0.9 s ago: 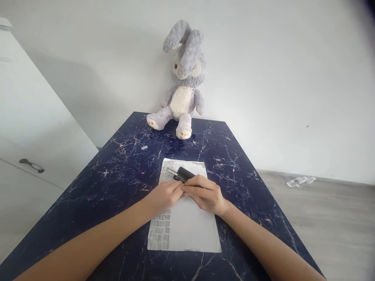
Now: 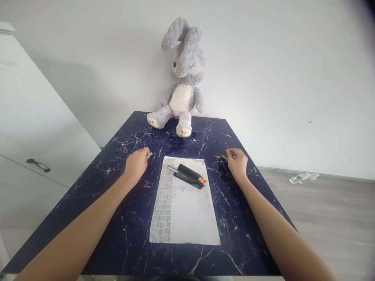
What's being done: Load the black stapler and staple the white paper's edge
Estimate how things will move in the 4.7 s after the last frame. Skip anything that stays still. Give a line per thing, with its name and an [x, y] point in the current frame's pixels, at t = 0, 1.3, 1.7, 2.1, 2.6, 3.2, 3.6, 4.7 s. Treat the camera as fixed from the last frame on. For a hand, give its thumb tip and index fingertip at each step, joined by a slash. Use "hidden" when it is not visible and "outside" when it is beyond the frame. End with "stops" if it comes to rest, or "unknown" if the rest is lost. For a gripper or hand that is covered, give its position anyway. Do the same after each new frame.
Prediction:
black stapler: [190, 176] [188, 174] [188, 175] [193, 175] [189, 191] [210, 160] [207, 171] [200, 169]
white paper with printed border: [185, 200] [185, 200] [185, 200] [185, 200] [185, 200] [175, 219] [170, 215] [172, 221]
silver strip of staples: [150, 155] [167, 170] [167, 170] hidden hidden hidden hidden hidden
left hand: [149, 155]/[151, 155] [176, 171]/[178, 171] [176, 173]/[178, 172] [173, 181]/[179, 175] [182, 200]/[185, 178] [181, 183]/[189, 176] [176, 183]/[189, 177] [183, 187]/[196, 179]
right hand: [227, 151]/[225, 152] [190, 179]/[184, 165] [190, 179]/[184, 166] [193, 179]/[189, 168] [190, 194]/[183, 182] [207, 162]/[206, 153] [204, 173]/[202, 165] [203, 164]/[202, 172]

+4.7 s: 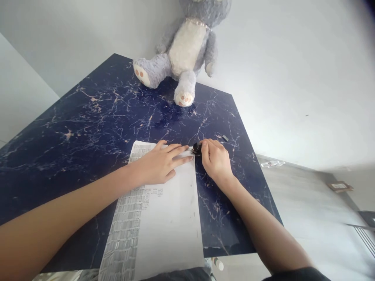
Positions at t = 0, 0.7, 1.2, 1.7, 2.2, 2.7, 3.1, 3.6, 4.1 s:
black stapler: [199, 148] [194, 147] [214, 141] [170, 167] [183, 162] [182, 162] [183, 162] [198, 163] [218, 165]
white paper with printed border: [158, 206] [157, 203] [157, 208] [163, 195] [171, 187] [172, 187] [173, 187] [192, 187] [209, 188]
left hand: [175, 167]/[192, 159] [175, 167]/[191, 162] [173, 164]/[185, 161] [169, 143]/[167, 144] [167, 141]/[174, 144] [159, 124]/[172, 137] [161, 124]/[173, 138] [154, 122]/[164, 132] [152, 121]/[160, 133]
right hand: [205, 142]/[201, 151] [196, 145]/[196, 150] [213, 142]/[216, 140] [170, 172]/[169, 162] [229, 131]/[226, 133] [200, 161]/[190, 156] [201, 161]/[190, 156] [208, 171]/[199, 163] [218, 145]/[213, 133]

